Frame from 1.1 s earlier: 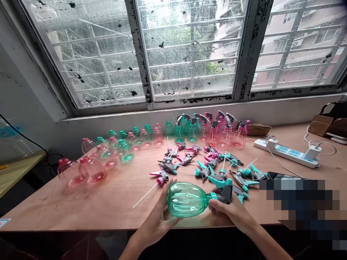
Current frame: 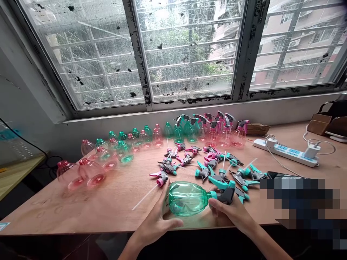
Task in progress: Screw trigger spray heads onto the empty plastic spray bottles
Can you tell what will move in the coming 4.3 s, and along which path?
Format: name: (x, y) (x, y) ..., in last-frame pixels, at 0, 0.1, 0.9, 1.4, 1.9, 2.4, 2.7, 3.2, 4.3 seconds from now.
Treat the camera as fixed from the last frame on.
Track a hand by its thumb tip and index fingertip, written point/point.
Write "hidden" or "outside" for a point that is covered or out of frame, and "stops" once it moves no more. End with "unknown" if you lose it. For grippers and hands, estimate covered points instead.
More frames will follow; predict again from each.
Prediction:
left hand: (182, 219)/(171, 179) (181, 216)/(174, 181) (180, 212)/(170, 179) (179, 219)/(170, 181) (181, 220)/(172, 181) (180, 220)/(172, 181) (177, 213)/(175, 184) (177, 215)/(174, 184) (179, 218)/(174, 183)
right hand: (208, 198)/(210, 201) (208, 199)/(210, 203) (208, 196)/(209, 196) (208, 196)/(208, 195) (209, 192)/(210, 192) (209, 192)/(209, 193) (207, 193)/(208, 193) (208, 194)/(208, 192) (208, 195)/(208, 196)

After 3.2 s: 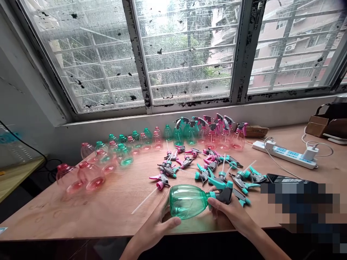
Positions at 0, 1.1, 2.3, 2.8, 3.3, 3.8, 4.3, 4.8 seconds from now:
left hand: (178, 218)/(174, 186) (179, 221)/(174, 185) (180, 224)/(170, 184) (179, 224)/(169, 183) (179, 223)/(169, 183) (180, 225)/(170, 184) (181, 226)/(172, 184) (177, 218)/(174, 185)

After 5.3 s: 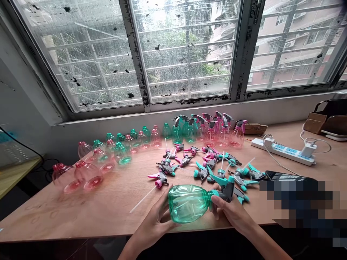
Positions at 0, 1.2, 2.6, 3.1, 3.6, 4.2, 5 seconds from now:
left hand: (180, 222)/(172, 184) (177, 218)/(168, 182) (177, 218)/(170, 183) (176, 219)/(169, 182) (177, 219)/(170, 182) (174, 213)/(168, 181) (178, 216)/(175, 185)

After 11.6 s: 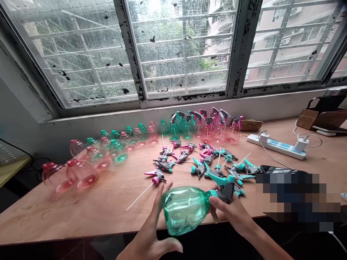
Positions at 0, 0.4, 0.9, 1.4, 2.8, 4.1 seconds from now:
green plastic bottle: (185, 210) (184, 207) (181, 207) (178, 213) (185, 136) (192, 138)
teal and grey trigger spray head: (224, 188) (221, 189) (216, 189) (214, 193) (205, 128) (192, 120)
left hand: (179, 238)/(165, 186) (176, 228)/(166, 189) (168, 221)/(161, 194) (173, 230)/(162, 196) (178, 215)/(166, 182) (180, 218)/(179, 188)
right hand: (209, 197)/(209, 195) (205, 197)/(207, 199) (204, 197)/(204, 210) (200, 199)/(202, 211) (195, 135)/(206, 140) (191, 126)/(193, 125)

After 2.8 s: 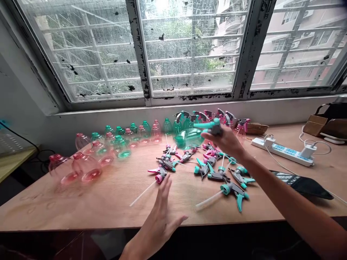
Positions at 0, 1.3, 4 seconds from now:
green plastic bottle: (191, 136) (196, 138) (198, 134)
teal and grey trigger spray head: (212, 129) (197, 120) (199, 119)
pale green plastic bottle: (122, 148) (122, 148) (184, 165)
left hand: (182, 213)/(171, 180) (184, 216)/(184, 186) (187, 179)/(186, 152)
right hand: (203, 135)/(213, 141) (196, 126)/(198, 125) unknown

